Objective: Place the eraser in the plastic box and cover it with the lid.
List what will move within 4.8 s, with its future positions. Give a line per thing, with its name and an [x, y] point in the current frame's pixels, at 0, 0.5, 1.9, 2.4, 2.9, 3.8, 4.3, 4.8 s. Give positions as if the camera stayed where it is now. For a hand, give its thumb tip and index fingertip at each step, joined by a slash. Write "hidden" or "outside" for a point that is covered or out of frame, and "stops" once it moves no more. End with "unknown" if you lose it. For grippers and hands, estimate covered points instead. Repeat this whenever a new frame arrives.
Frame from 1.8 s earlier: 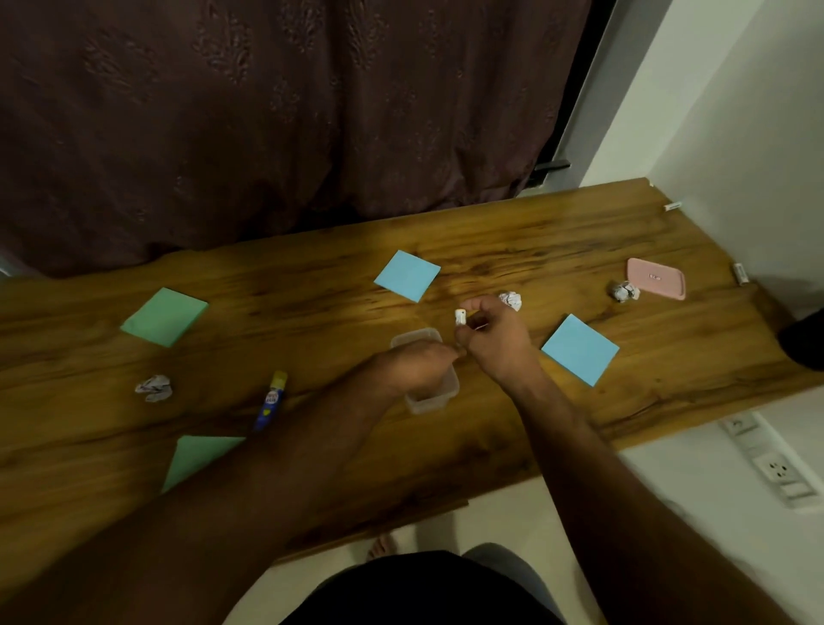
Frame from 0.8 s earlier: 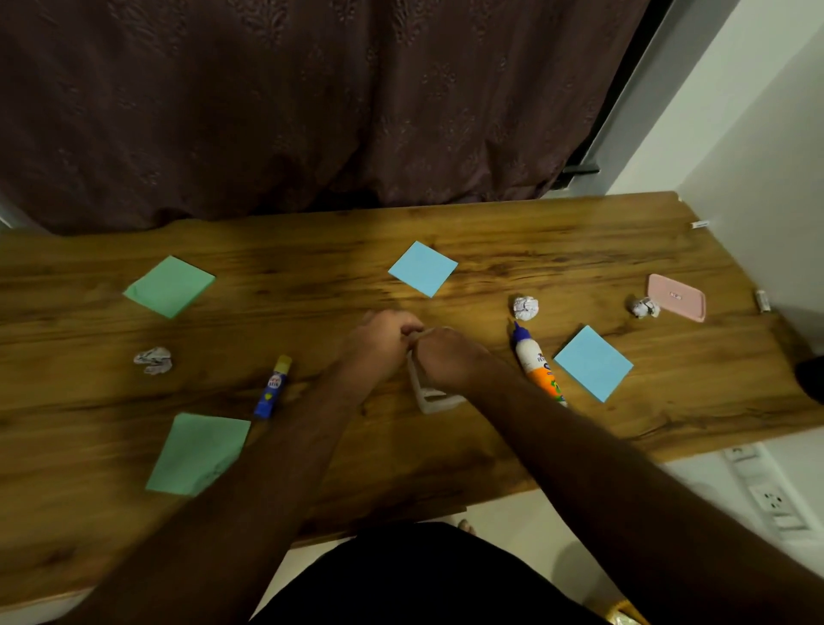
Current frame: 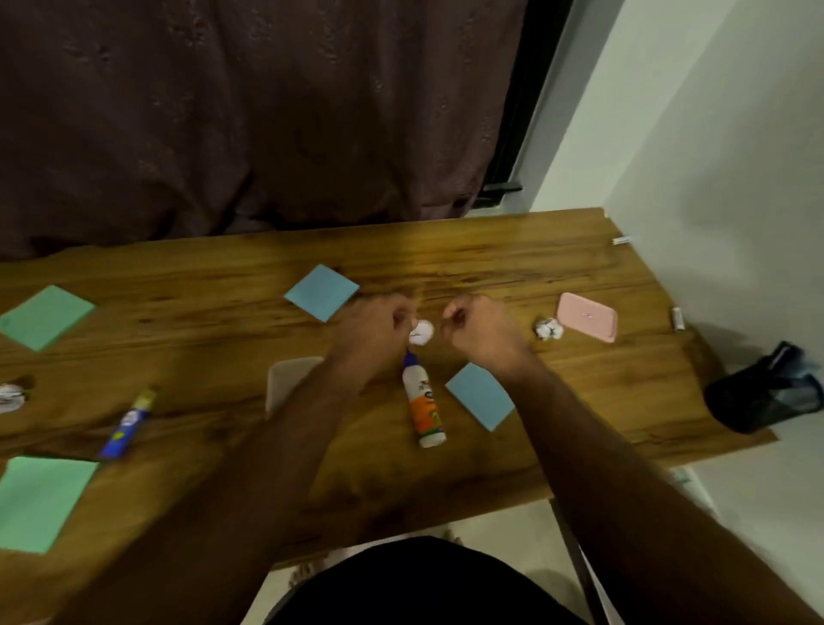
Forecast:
small white eraser: [622, 240] [622, 240] [622, 240] [633, 234] [542, 236] [317, 391] [312, 402] [307, 412]
small white eraser: [677, 318] [677, 318] hidden hidden [558, 264] [332, 342] [329, 346] [286, 385]
left hand: [410, 316]/[412, 309] [523, 328]/[518, 318] unknown
right hand: [442, 325]/[440, 321] [554, 330]/[557, 327] unknown

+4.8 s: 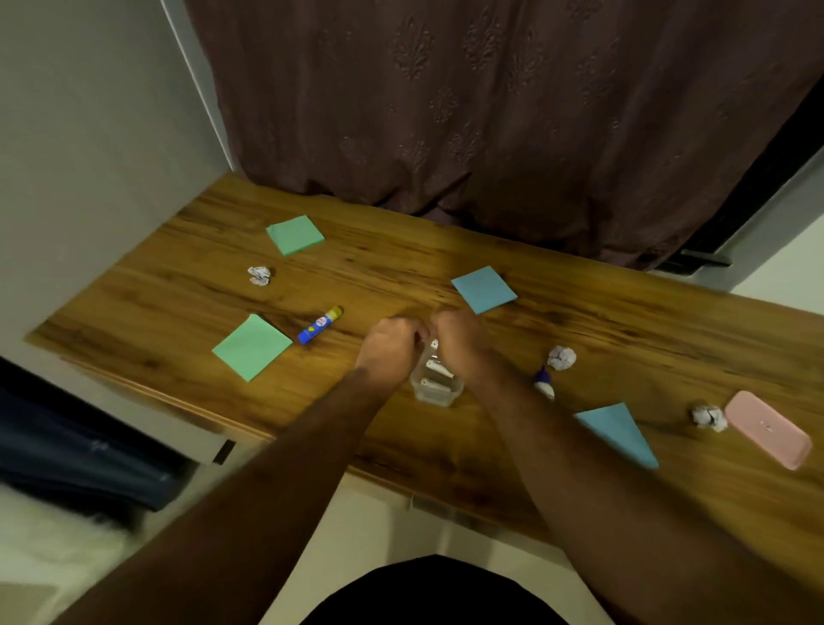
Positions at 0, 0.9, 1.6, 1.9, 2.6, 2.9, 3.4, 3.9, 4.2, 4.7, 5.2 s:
small white eraser: [434, 347] [447, 366] [447, 366] [447, 366] [447, 366] [447, 366] hidden hidden hidden hidden hidden
pink plastic lid: [767, 429] [767, 429] [767, 429] [767, 429] [744, 373] [626, 336] [460, 332] [445, 357] stops
left hand: [416, 338]/[428, 338] [454, 319]/[463, 314] [609, 351]/[607, 345] [668, 367]/[662, 358] [710, 374]/[695, 361] [625, 324]/[616, 318] [444, 318]/[444, 299] [422, 341]/[431, 323] [422, 344]/[428, 323] [425, 311]/[422, 331] [423, 317]/[424, 337]
right hand: [440, 328]/[437, 330] [478, 318]/[472, 315] [667, 380]/[651, 367] [758, 403]/[752, 390] [732, 395]/[751, 376] [610, 341]/[625, 320] [477, 330]/[483, 318] [463, 355]/[473, 341] [464, 359]/[475, 345] [472, 324]/[466, 341] [471, 330]/[464, 343]

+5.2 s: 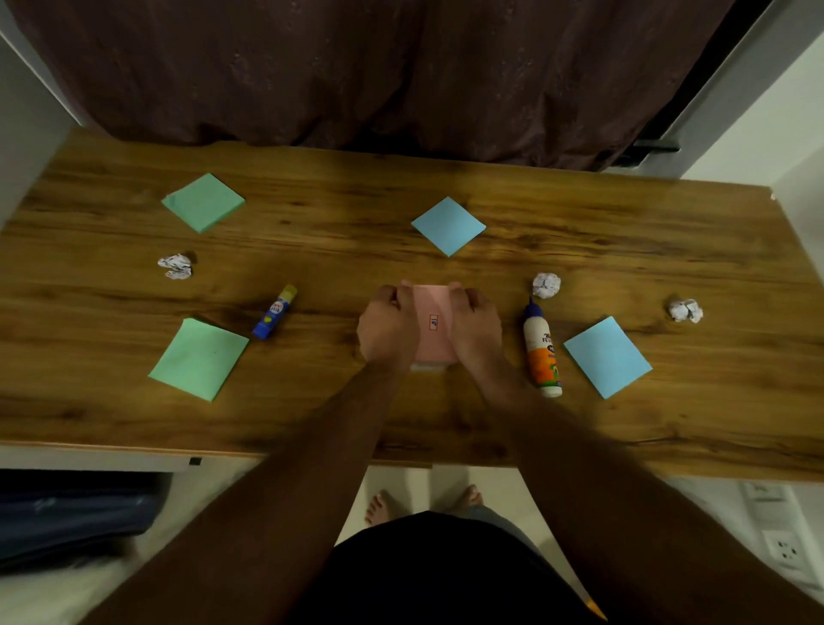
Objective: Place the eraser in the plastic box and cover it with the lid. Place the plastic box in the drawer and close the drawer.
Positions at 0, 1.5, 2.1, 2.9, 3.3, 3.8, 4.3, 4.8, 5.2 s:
wooden desk drawer: hidden hidden [648, 479] [632, 471] [639, 474] [666, 516] [679, 573] [680, 590] [680, 590]
left hand: [400, 279]/[404, 299] [579, 372]/[589, 389] [580, 483]/[619, 506] [518, 463]/[532, 451] [517, 464]/[533, 457] [521, 533]/[549, 510] [456, 617]/[504, 582] outside/[406, 615] [427, 555]/[429, 538]
right hand: [457, 281]/[448, 295] [595, 336]/[591, 358] [733, 480]/[710, 511] [733, 476]/[661, 454] [733, 476]/[661, 455] [762, 547]/[679, 508] outside/[692, 582] outside [765, 582]/[757, 578]

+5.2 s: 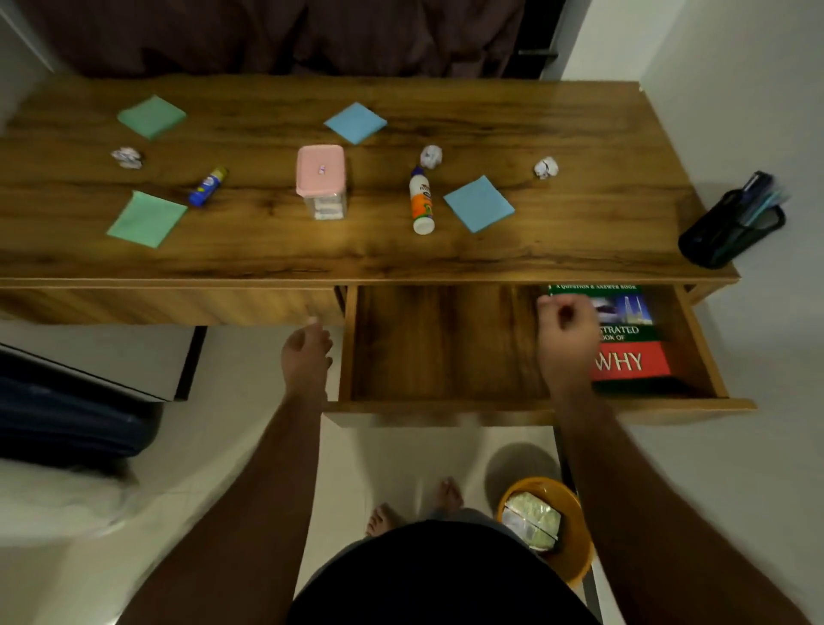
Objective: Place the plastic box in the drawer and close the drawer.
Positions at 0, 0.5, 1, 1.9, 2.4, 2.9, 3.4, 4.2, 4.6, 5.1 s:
clear plastic box: [324, 191] [324, 191] [325, 189] [525, 252] [539, 353] [532, 369] stops
pink plastic lid: [321, 170] [321, 170] [320, 167] [535, 238] [545, 345] [533, 365] stops
wooden desk drawer: [530, 348] [530, 348] [530, 348] [530, 348] [530, 348] [530, 348] [530, 348] [530, 348] [522, 349] [517, 327]
left hand: [313, 322]/[324, 326] [301, 227]/[308, 231] [293, 161]/[300, 176] [508, 229]/[514, 220] [530, 326]/[533, 327] [519, 343]/[524, 345] [517, 323]/[512, 316] [478, 384]/[483, 424] [477, 390]/[480, 398] [475, 320]/[474, 343]
right hand: [547, 298]/[549, 305] [387, 248]/[396, 245] [335, 169]/[344, 171] [547, 246]/[562, 249] [571, 339]/[570, 351] [562, 358]/[568, 369] [581, 354]/[582, 369] [581, 389]/[561, 394] [572, 389]/[559, 388] [562, 334]/[548, 337]

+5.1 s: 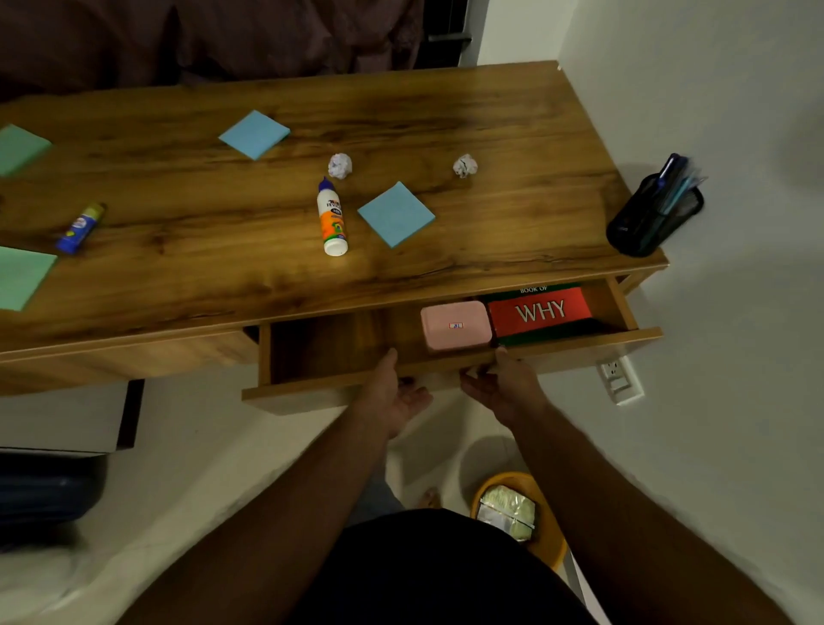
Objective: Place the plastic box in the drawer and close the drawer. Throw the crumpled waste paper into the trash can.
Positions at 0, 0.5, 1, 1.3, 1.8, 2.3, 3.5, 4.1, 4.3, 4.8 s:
wooden desk drawer: [448, 348] [436, 313] [435, 310] [406, 301] stops
crumpled white paper ball: [340, 166] [340, 166] [340, 166] [340, 166] [340, 166] [346, 162] [168, 181] outside outside outside
crumpled white paper ball: [465, 165] [465, 165] [465, 165] [465, 165] [465, 165] [458, 162] [186, 165] outside outside outside
left hand: [402, 348]/[408, 369] [383, 268]/[391, 304] [397, 276]/[399, 298] [442, 267]/[450, 277] [392, 164]/[398, 171] [349, 121]/[339, 120] [139, 172]/[181, 139] outside outside outside
right hand: [497, 349]/[484, 352] [502, 268]/[476, 290] [472, 263]/[467, 294] [457, 272]/[448, 298] [445, 201]/[462, 194] [441, 164]/[455, 155] [163, 184]/[174, 160] outside outside outside

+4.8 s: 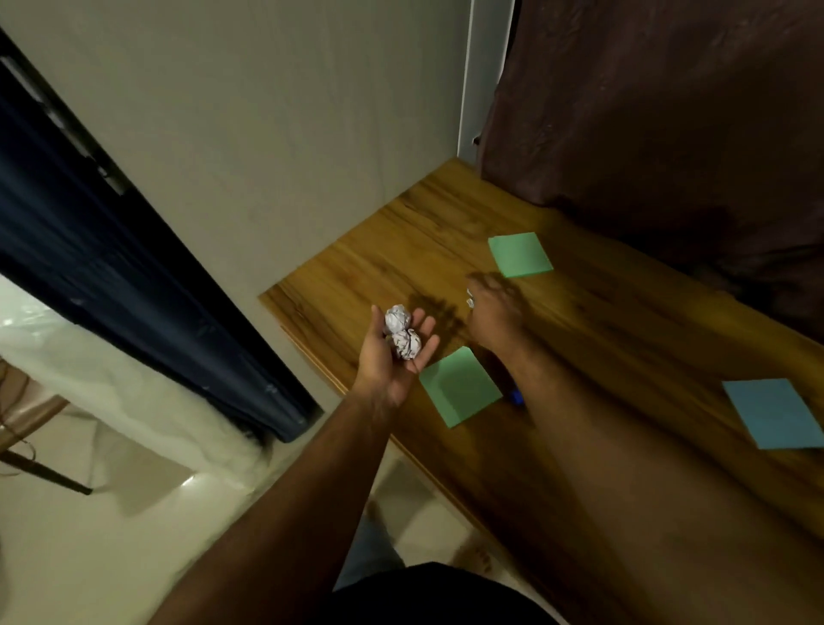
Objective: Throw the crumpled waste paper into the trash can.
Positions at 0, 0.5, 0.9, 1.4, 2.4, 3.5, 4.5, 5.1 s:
crumpled white paper ball: [398, 318] [417, 286] [597, 402] outside outside outside hidden hidden
crumpled white paper ball: [407, 343] [409, 306] [571, 425] outside outside outside hidden hidden
crumpled white paper ball: [471, 299] [481, 290] [628, 434] outside outside outside hidden hidden
left hand: [379, 308]/[419, 314] [398, 268]/[427, 281] [586, 370]/[619, 417] outside outside outside outside outside
right hand: [469, 315]/[468, 271] [470, 285]/[486, 262] [598, 432]/[634, 411] outside unknown

